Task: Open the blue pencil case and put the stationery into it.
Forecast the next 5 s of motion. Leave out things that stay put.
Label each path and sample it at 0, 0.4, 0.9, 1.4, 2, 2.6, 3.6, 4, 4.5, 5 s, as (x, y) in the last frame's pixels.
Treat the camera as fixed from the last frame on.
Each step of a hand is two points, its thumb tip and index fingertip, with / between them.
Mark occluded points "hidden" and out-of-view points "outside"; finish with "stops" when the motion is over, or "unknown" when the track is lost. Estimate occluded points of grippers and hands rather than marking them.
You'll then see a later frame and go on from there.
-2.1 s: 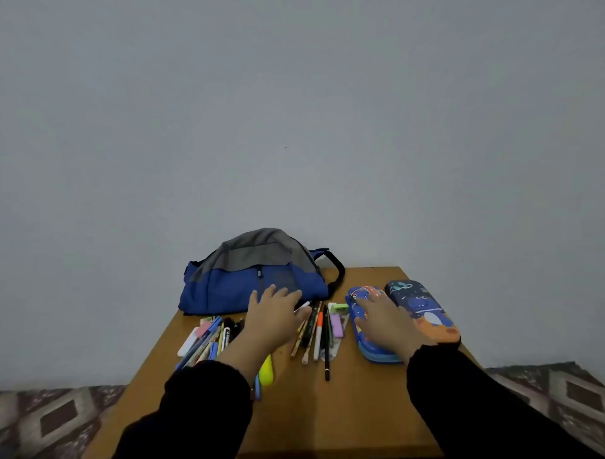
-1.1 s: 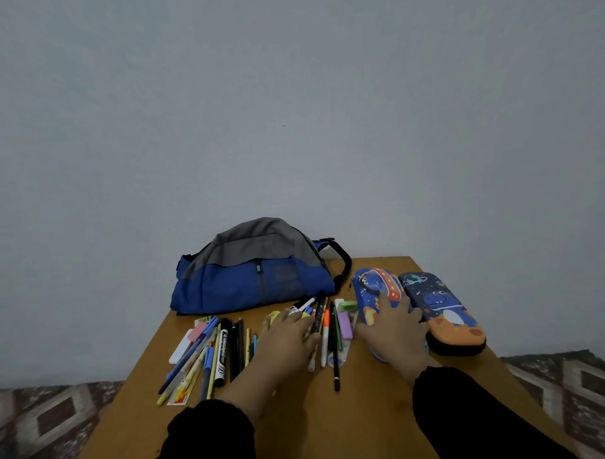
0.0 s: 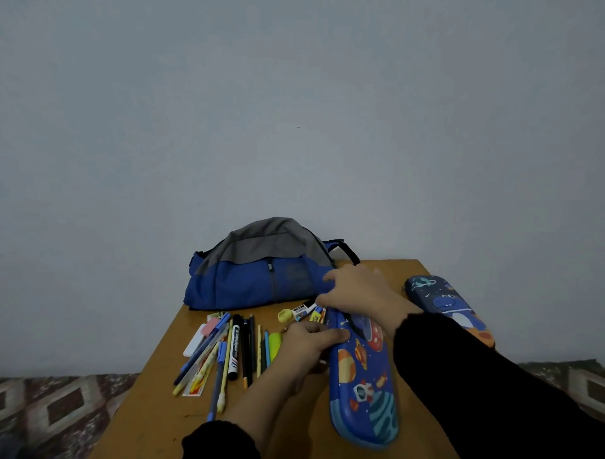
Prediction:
blue space-themed pencil case: (362, 374) (341, 361) (342, 360) (328, 338) (286, 281) (284, 288) (326, 319) (319, 322) (380, 335) (401, 372)
left hand: (353, 334)/(340, 339) (338, 331)/(331, 334) (338, 323)/(332, 325) (320, 317)/(319, 309) (264, 273)/(271, 284) (273, 283)/(276, 286) (312, 298)/(312, 300) (315, 299)/(314, 306) (313, 322)/(332, 329) (336, 352)/(352, 358)
right hand: (318, 293)/(324, 281) (329, 279)/(345, 278) (322, 282)/(323, 260) (359, 258)/(363, 256) (341, 322)/(342, 322) (310, 339)/(313, 343) (347, 308)/(342, 302) (335, 310)/(334, 304) (437, 325)/(430, 329) (455, 367)/(448, 375)

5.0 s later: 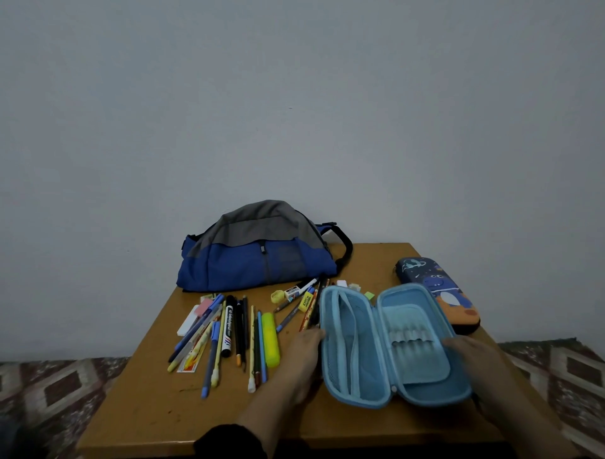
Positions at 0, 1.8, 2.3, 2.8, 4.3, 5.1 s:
blue space-themed pencil case: (389, 346) hidden (406, 353) (408, 350) (402, 354) (387, 339)
purple highlighter with white cap: (341, 284) (341, 284) (341, 284) (346, 284) (321, 289) (305, 294)
slim black marker: (321, 303) (321, 303) hidden hidden (303, 298) (293, 290)
blue and grey pen: (294, 310) (294, 310) (294, 310) (294, 310) (286, 313) (280, 302)
yellow labelled eraser: (306, 301) (306, 301) (306, 301) (306, 301) (289, 302) hidden

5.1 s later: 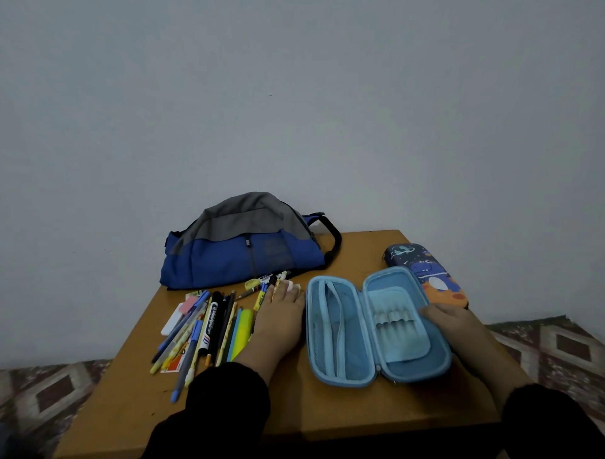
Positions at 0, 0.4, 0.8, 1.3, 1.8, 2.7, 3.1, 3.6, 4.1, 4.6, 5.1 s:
blue space-themed pencil case: (375, 327) (374, 330) (375, 329) (375, 329) (376, 329) (363, 350) stops
purple highlighter with white cap: (289, 286) (290, 295) (290, 295) (290, 295) (288, 287) (346, 299) (361, 286) (375, 276) (385, 291) (385, 293) (388, 297)
left hand: (302, 305)/(304, 280) (300, 304)/(291, 299) (292, 307)/(286, 302) (294, 305)/(280, 312) (292, 296)/(288, 299) (340, 303)/(341, 310) (358, 291)/(355, 290) (373, 289)/(365, 254) (382, 292)/(380, 287) (379, 292)/(379, 287) (387, 292)/(382, 293)
right hand: (422, 311)/(431, 330) (402, 305)/(411, 298) (331, 320)/(348, 327) (339, 318)/(351, 334) (352, 313)/(356, 333) (410, 334)/(400, 322) (409, 335)/(399, 326) (410, 323)/(403, 321) (402, 321)/(402, 322) (404, 321)/(393, 305) (404, 322)/(393, 305)

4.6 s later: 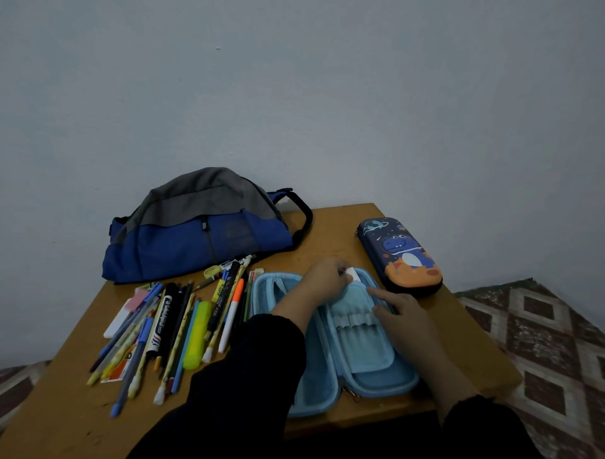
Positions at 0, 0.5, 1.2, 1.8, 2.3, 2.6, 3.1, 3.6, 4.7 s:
purple highlighter with white cap: (353, 276) (355, 281) (358, 287) (349, 304) stops
green pencil: (248, 299) (248, 299) (248, 299) hidden hidden hidden (251, 303) (290, 334) hidden
black pencil with white band: (239, 314) (239, 314) (239, 314) (239, 314) (239, 314) (239, 314) (239, 314) (239, 314) (271, 352)
left hand: (350, 273)/(350, 267) (358, 272)/(353, 273) (356, 283)/(358, 286) (265, 266)/(272, 256) (250, 303)/(248, 313) (245, 306)/(240, 314) (245, 310)/(243, 327) (280, 323)/(287, 329) (265, 307)/(267, 303)
right hand: (375, 302)/(364, 286) (375, 304)/(364, 286) (375, 302)/(364, 287) (330, 305)/(325, 302) (314, 310)/(326, 329) (306, 313)/(319, 333) stops

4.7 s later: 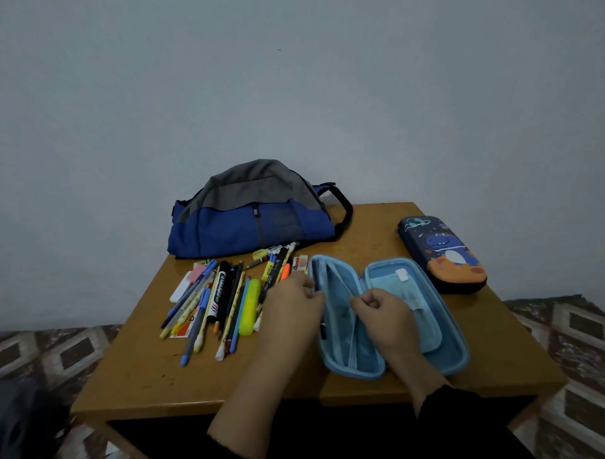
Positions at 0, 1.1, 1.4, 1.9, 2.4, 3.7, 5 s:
clear plastic ruler: (302, 266) (302, 266) (302, 268) (301, 270) (323, 282) hidden hidden
red and white ruler: (296, 264) (296, 264) (296, 264) (296, 264) (296, 264) (298, 272) (324, 280)
left hand: (318, 284)/(319, 281) (299, 279)/(304, 271) (318, 277)/(319, 269) (295, 286)/(294, 286) (316, 267)/(309, 289) (298, 288)/(301, 278) (319, 288)/(319, 299)
right hand: (351, 295)/(361, 313) (364, 291)/(371, 312) (362, 291)/(369, 313) stops

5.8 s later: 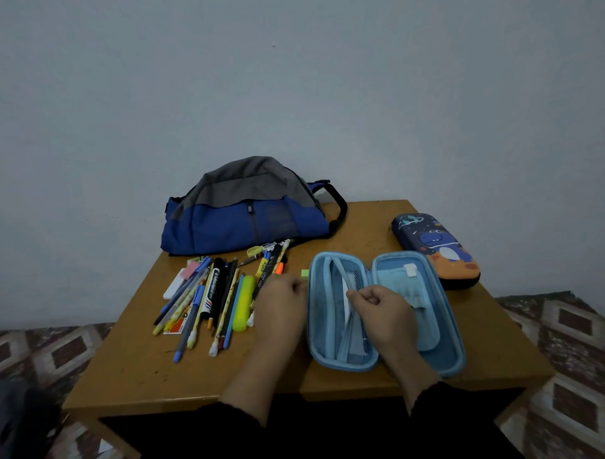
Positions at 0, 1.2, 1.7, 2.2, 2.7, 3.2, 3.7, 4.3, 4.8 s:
white pen with orange cap: (279, 270) (300, 268) (351, 288) (352, 296) (355, 319) stops
slim black marker: (268, 267) (268, 267) (268, 267) (268, 267) (274, 261) (328, 289) (342, 306) (340, 314) (340, 314)
yellow patterned pencil with white cap: (281, 293) (281, 293) (281, 293) (281, 293) (281, 293) (281, 293) (281, 293) (281, 293) (292, 280)
left hand: (296, 279)/(301, 277) (297, 278)/(294, 292) (340, 301)/(349, 300) (341, 310)/(344, 320) (259, 285)/(253, 282) (325, 314)/(323, 320) (343, 309)/(346, 313) (277, 294)/(278, 296) (278, 302)/(279, 301)

